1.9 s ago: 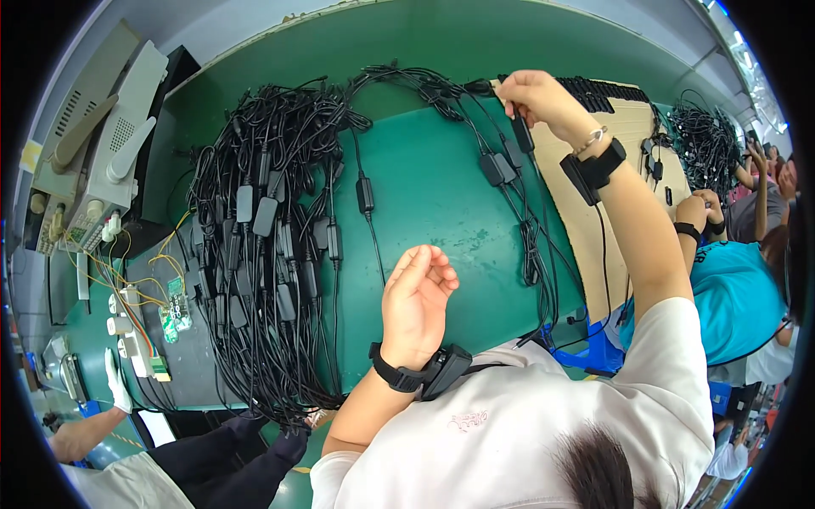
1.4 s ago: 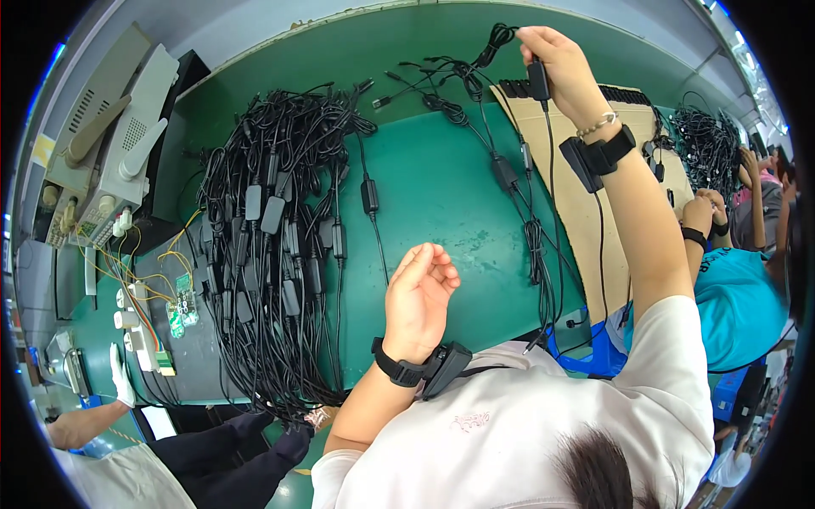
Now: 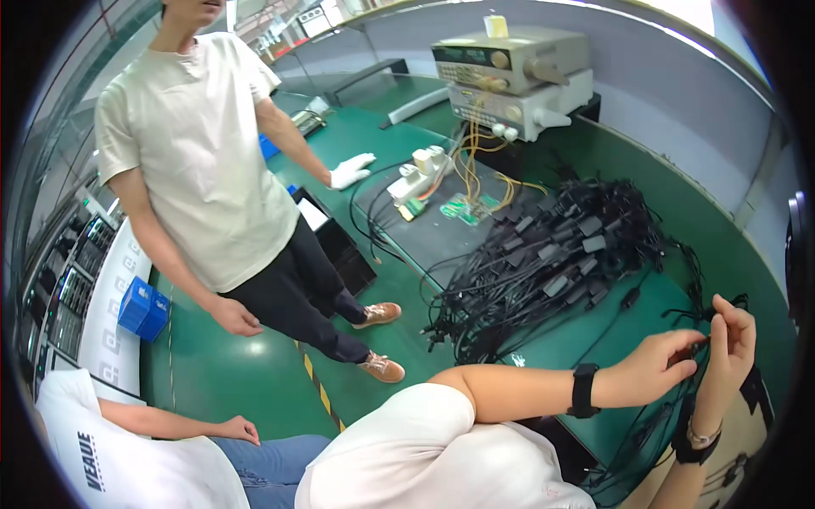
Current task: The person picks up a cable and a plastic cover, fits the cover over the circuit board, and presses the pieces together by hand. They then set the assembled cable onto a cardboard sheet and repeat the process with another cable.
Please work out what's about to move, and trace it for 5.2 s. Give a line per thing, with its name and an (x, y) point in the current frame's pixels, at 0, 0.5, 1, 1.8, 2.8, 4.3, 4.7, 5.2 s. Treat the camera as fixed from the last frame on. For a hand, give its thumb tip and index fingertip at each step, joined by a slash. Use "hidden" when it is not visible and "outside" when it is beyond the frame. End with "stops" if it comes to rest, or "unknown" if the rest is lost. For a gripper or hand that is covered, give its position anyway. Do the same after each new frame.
black cable with inline circuit module: (700, 349) (691, 343) (651, 367) (646, 372) (643, 376) (658, 379) stops
black plastic cover: hidden hidden hidden (739, 368) (672, 393) (662, 391) stops
left hand: (691, 363)/(704, 329) (686, 335)/(693, 343) (655, 354)/(663, 367) (649, 352)/(658, 361) (647, 357)/(658, 365) (656, 361)/(663, 368) stops
right hand: (721, 319)/(725, 310) (710, 303)/(708, 286) (758, 340)/(757, 335) (741, 361)/(740, 365) (680, 393)/(681, 387) (665, 391)/(669, 378) stops

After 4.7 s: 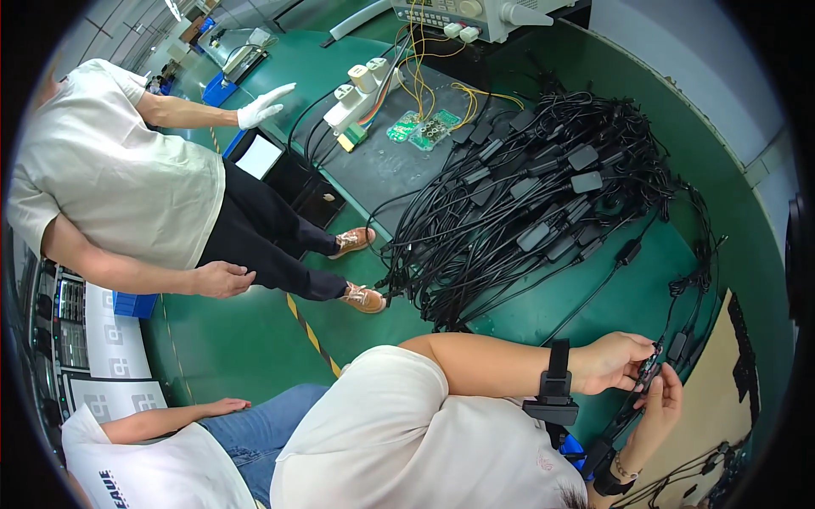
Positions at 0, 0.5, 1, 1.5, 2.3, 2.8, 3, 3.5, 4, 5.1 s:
black plastic cover: (653, 373) (652, 375) (665, 378) (662, 374) (659, 373) (650, 362) (647, 357) (651, 365) (651, 366) (659, 371)
left hand: (653, 345)/(658, 352) (653, 347)/(658, 350) (655, 347)/(658, 350) (652, 347)/(657, 350) (653, 347)/(657, 352) (655, 356)/(660, 357) (646, 342)/(655, 341) (648, 355)/(654, 353) stops
right hand: (661, 376)/(666, 362) (657, 379)/(663, 364) (670, 385)/(678, 369) (667, 380)/(676, 365) (661, 379)/(667, 365) (663, 385)/(671, 371) (648, 370)/(661, 354) (645, 376)/(660, 360) (643, 379)/(657, 363) (658, 381)/(667, 366)

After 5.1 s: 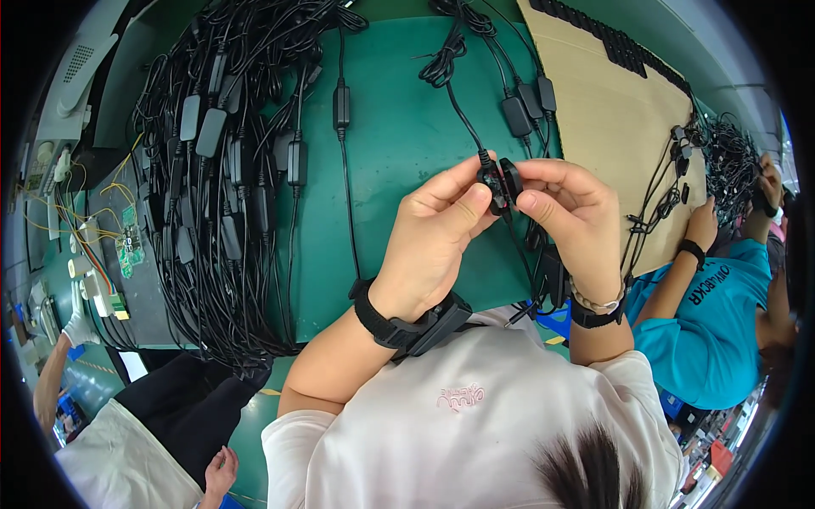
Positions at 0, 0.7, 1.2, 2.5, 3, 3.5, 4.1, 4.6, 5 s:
black cable with inline circuit module: (492, 186) (495, 189) (493, 189) (491, 180) (497, 186) (488, 184) (494, 197) (502, 199) (505, 200)
black plastic cover: (512, 182) (529, 180) (527, 178) (499, 181) (504, 187) (495, 184) (501, 199) (509, 201) (508, 197)
left hand: (484, 185)/(490, 156) (481, 183)/(494, 158) (480, 182)/(493, 157) (482, 192)/(484, 161) (489, 204)/(495, 169) (497, 204)/(499, 164) (504, 211)/(496, 181) (505, 214)/(499, 184) (483, 197)/(492, 164)
right hand: (523, 194)/(519, 165) (555, 176)/(532, 158) (552, 177)/(529, 154) (499, 208)/(509, 181) (499, 215)/(516, 194) (502, 211)/(512, 197) (507, 207)/(514, 197) (508, 221)/(517, 191) (506, 225)/(524, 187)

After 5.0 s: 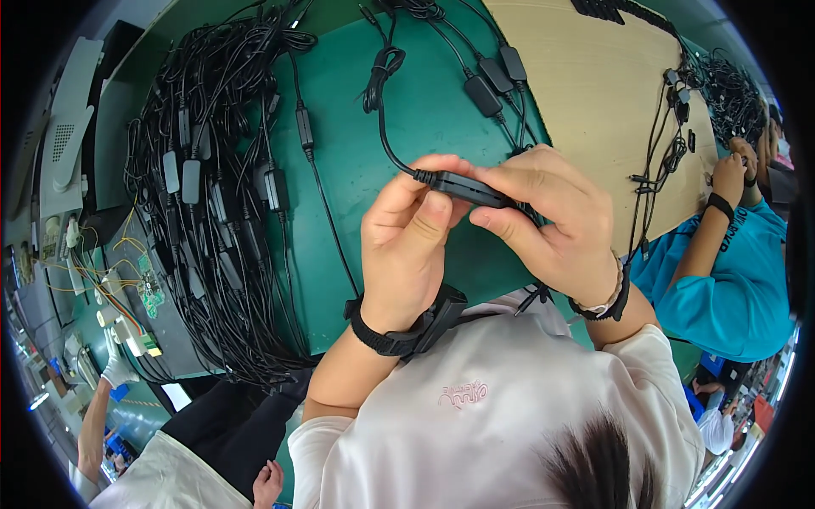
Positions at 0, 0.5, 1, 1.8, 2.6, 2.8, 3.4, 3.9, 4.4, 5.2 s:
black cable with inline circuit module: (469, 191) (470, 204) (472, 200) (480, 216) (451, 170) (454, 175) (473, 207) (474, 206) (364, 231) hidden
black plastic cover: (471, 187) (471, 200) (475, 196) (486, 214) (454, 168) (457, 173) (476, 203) (478, 205) (368, 231) hidden
left hand: (440, 194)/(450, 155) (452, 210)/(461, 181) (444, 203)/(454, 165) (477, 216)/(465, 194) (412, 167)/(443, 168) (420, 164)/(455, 168) (448, 196)/(453, 170) (460, 203)/(461, 159) (318, 214)/(364, 140) (268, 492)/(235, 452)
right hand: (478, 216)/(486, 173) (484, 217)/(493, 188) (482, 217)/(493, 182) (486, 216)/(494, 199) (474, 201)/(451, 160) (468, 224)/(457, 157) (483, 223)/(490, 192) (487, 224)/(499, 200) (572, 202)/(539, 122) unknown

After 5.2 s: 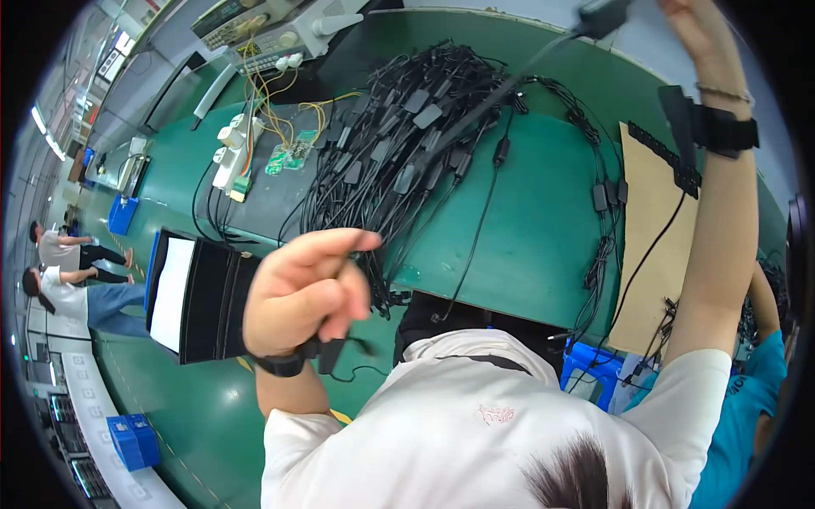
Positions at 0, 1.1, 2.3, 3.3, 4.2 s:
black cable with inline circuit module: (600, 197) (600, 197) (600, 197) (620, 182) (701, 225)
black plastic cover: hidden hidden hidden (580, 191) (674, 283)
left hand: (338, 290)/(364, 234) (499, 202)/(524, 195) (574, 182)/(577, 186) (580, 185)/(588, 184) (664, 318)/(681, 294)

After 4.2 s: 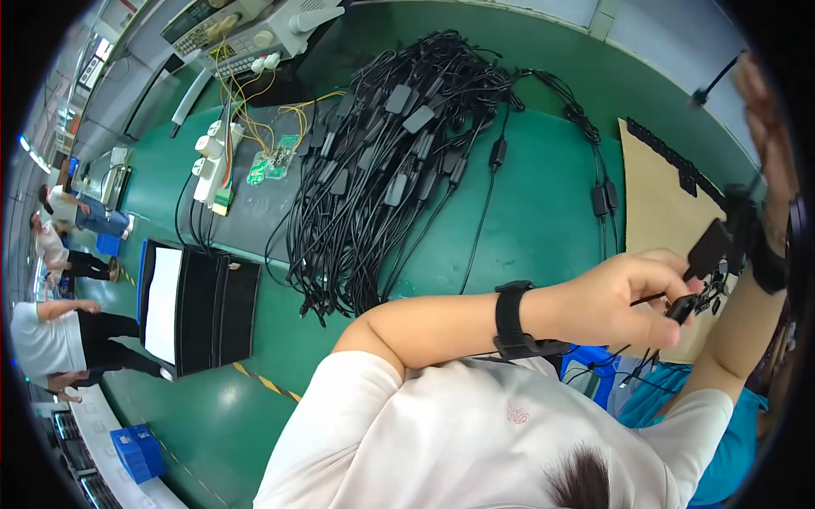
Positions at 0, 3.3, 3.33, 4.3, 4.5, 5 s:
black cable with inline circuit module: (709, 248) hidden hidden (623, 289) (530, 249) (544, 290)
black plastic cover: (681, 309) (614, 316) (615, 313) (595, 310) (516, 282) (588, 194)
left hand: (669, 345)/(686, 319) (615, 321)/(628, 310) (616, 314)/(630, 301) (596, 330)/(605, 339) (527, 289)/(528, 289) (591, 197)/(597, 204)

